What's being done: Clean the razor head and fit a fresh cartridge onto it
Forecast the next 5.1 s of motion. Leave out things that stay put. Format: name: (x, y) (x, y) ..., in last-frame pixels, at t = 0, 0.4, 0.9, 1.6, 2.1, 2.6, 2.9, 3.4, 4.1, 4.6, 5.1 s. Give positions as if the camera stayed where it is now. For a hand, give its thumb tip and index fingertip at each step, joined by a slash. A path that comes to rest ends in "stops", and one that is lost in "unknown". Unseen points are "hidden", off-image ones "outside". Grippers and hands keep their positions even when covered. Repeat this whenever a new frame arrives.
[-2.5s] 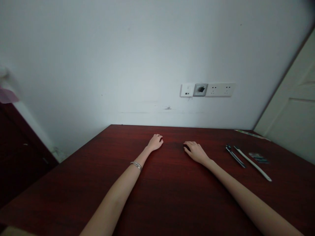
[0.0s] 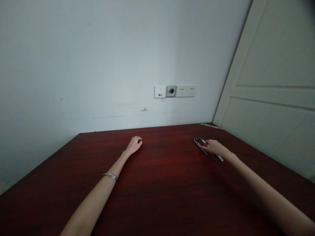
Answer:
grey and black razor handle: (201, 147) (201, 147) (199, 144) (173, 141) (170, 141) (145, 141) (139, 144) (138, 149) (147, 155) stops
white toothbrush: (214, 150) (214, 150) (214, 150) (214, 150) (214, 150) (214, 150) (214, 150) (211, 149) (170, 152) (162, 157) (158, 158)
black and green razor cartridge: (195, 140) (196, 140) (195, 137) (167, 130) (166, 129) (144, 128) (142, 133) (140, 137) (148, 143) stops
left hand: (141, 141)/(143, 140) (150, 138)/(153, 138) (161, 140)/(161, 137) (175, 135)/(172, 141) (172, 136)/(170, 142) (148, 135)/(144, 141) (144, 140)/(141, 142) (141, 145)/(138, 148) (149, 151)/(145, 153) stops
right hand: (200, 146)/(205, 149) (201, 148)/(204, 152) (199, 147)/(203, 150) (175, 146)/(177, 144) (169, 146)/(173, 145) (206, 145)/(208, 147) (212, 149)/(213, 149) (210, 149)/(214, 152) (170, 153)/(172, 154) (162, 158)/(163, 157) (155, 161)/(158, 159)

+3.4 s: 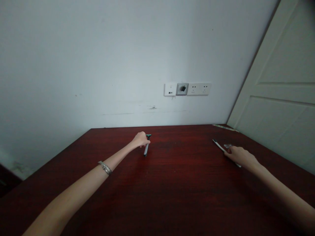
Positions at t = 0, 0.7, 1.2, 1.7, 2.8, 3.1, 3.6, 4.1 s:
grey and black razor handle: (147, 147) (156, 153) stops
white toothbrush: (226, 152) (179, 153) (171, 158) (166, 159) stops
clear pack of razor cartridges: (228, 146) (228, 146) (228, 146) (228, 146) (228, 146) (229, 146) (231, 147) (215, 144)
black and green razor cartridge: (149, 135) (156, 142) (158, 143) (158, 143) (153, 145) stops
left hand: (149, 143)/(146, 146) (158, 149)/(154, 152) (159, 151)/(155, 154) (159, 151)/(155, 153) (148, 133)/(146, 139) (145, 135)/(144, 139) (142, 134)/(143, 137) (142, 134)/(143, 138)
right hand: (225, 153)/(229, 156) (180, 154)/(182, 155) (171, 158)/(172, 157) (164, 160)/(166, 159) (193, 144)/(192, 141) (222, 143)/(225, 136) (228, 149)/(235, 142) (215, 146)/(220, 138)

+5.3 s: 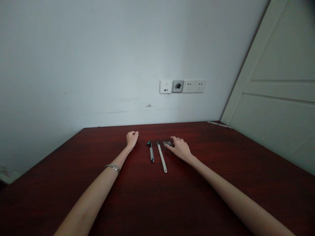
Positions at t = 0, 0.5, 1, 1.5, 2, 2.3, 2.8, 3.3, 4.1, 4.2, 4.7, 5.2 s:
grey and black razor handle: (152, 153) (152, 153) (152, 153) (151, 153) (152, 135) (158, 130) (162, 131) (163, 132) (165, 135) (165, 136) (163, 142) (164, 143)
black and green razor cartridge: (149, 143) (149, 143) (149, 143) (150, 143) (153, 122) (160, 117) (165, 118) (165, 119) (163, 121) (163, 122) (159, 129) (159, 130)
left hand: (137, 132)/(139, 136) (141, 135)/(140, 139) (152, 149)/(148, 151) (153, 150)/(149, 151) (156, 130)/(151, 135) (163, 125)/(160, 128) (165, 127)/(164, 130) (165, 128)/(165, 130) (151, 119)/(152, 124) (152, 119)/(154, 124) (156, 121)/(166, 124) (157, 124)/(166, 125)
right hand: (166, 145)/(171, 138) (173, 139)/(174, 138) (174, 143)/(173, 144) (175, 144)/(173, 144) (170, 135)/(170, 141) (169, 125)/(164, 133) (169, 124)/(163, 132) (169, 124)/(162, 132) (167, 123)/(161, 134) (166, 124)/(162, 135) (161, 130)/(160, 142) (160, 132)/(162, 142)

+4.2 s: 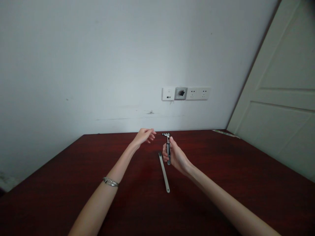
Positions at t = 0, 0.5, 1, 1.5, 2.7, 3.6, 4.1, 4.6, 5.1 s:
grey and black razor handle: (168, 149) (166, 156) (167, 157) (167, 157) (173, 149) (174, 150) (173, 150) (169, 150) (166, 150)
black and green razor cartridge: (166, 134) (162, 142) (162, 142) (161, 150) (148, 149) (147, 155) stops
left hand: (154, 129)/(156, 134) (158, 130)/(169, 134) (160, 134)/(169, 135) (162, 136)/(169, 135) (149, 138)/(154, 141) (153, 141)/(156, 148) (140, 134)/(144, 138) (146, 136)/(148, 141) (168, 158)/(170, 158)
right hand: (170, 137)/(165, 149) (164, 144)/(162, 157) (163, 145)/(165, 156) (163, 146)/(165, 157) (173, 138)/(169, 149) (172, 138)/(168, 147) (169, 141)/(172, 144) (168, 141)/(166, 143) (167, 142)/(165, 142)

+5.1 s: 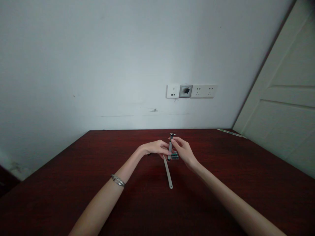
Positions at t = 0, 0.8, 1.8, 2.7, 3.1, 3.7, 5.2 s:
grey and black razor handle: (170, 147) (161, 138) (159, 129) (163, 136) stops
white toothbrush: (167, 169) (167, 169) (168, 173) (191, 130) (187, 130) (179, 132) (176, 133)
left hand: (172, 155)/(174, 156) (164, 143)/(166, 145) (164, 130)/(161, 131) (167, 137)/(164, 134) (165, 137)/(163, 135) (164, 135)/(163, 140) (163, 137)/(164, 140)
right hand: (171, 139)/(169, 140) (163, 161)/(171, 164) (167, 167)/(167, 169) (187, 128)/(185, 131) (185, 129)/(183, 136) (181, 135)/(172, 131) (180, 136)/(171, 133)

